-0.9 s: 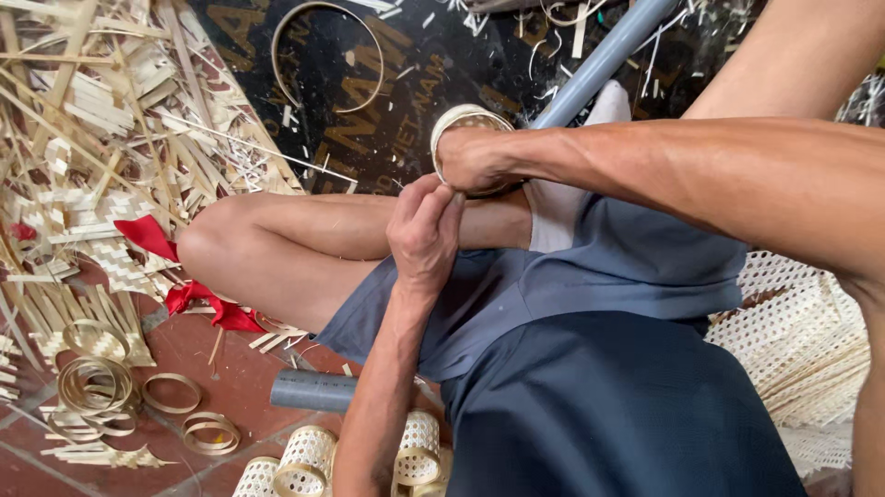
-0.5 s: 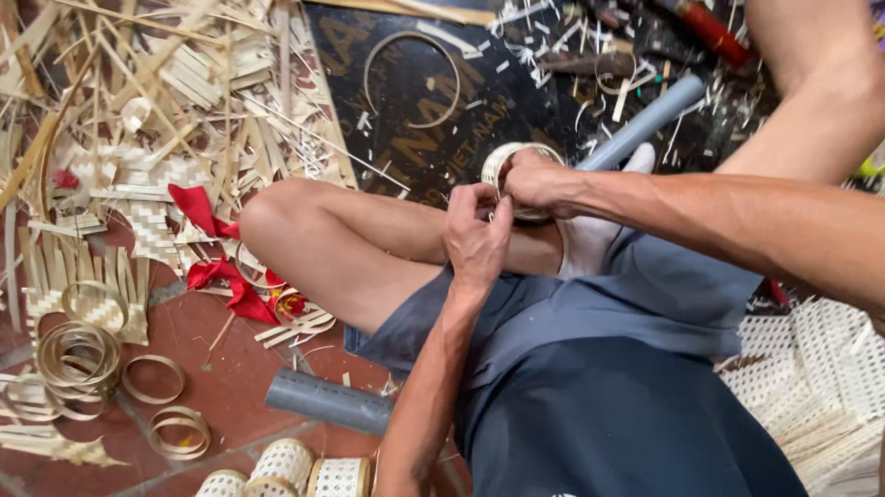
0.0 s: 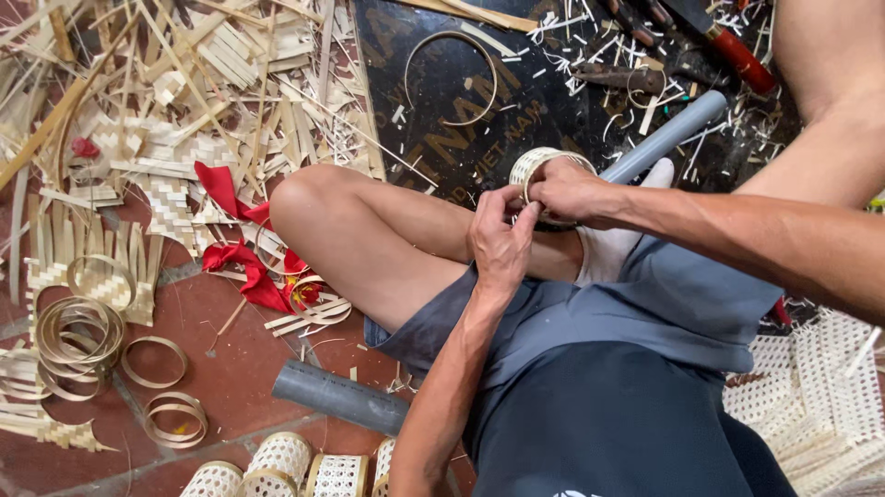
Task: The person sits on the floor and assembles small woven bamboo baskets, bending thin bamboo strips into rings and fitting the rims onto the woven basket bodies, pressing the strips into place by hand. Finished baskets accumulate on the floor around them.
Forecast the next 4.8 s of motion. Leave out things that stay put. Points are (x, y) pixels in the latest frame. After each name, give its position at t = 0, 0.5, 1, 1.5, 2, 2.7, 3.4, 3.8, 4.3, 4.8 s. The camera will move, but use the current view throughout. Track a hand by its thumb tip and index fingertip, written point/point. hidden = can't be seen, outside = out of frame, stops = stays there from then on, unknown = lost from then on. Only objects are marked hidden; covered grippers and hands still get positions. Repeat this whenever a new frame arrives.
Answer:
woven bamboo basket: (549, 179) (569, 160) (561, 168) (543, 162) stops
thin bamboo strip: hidden (565, 182) (604, 224) (599, 199) (604, 245) (613, 258) (615, 327) (600, 306) (604, 286) (637, 240)
left hand: (540, 197)/(526, 179) (546, 205)/(535, 188) (512, 195)/(511, 171) (530, 187)/(513, 154) (558, 271)/(562, 265) (602, 267)/(605, 269) (596, 249)/(612, 252) (597, 253)/(601, 256) (553, 236)/(548, 219) (507, 197)/(513, 169)
right hand: (509, 195)/(507, 202) (550, 181)/(544, 191) (604, 232)/(613, 244) (622, 214)/(591, 221) (632, 205)/(627, 203) (626, 220)/(624, 215) (656, 224)/(646, 205) (601, 228)/(606, 228) (670, 284)/(666, 273) (775, 250)/(752, 263)

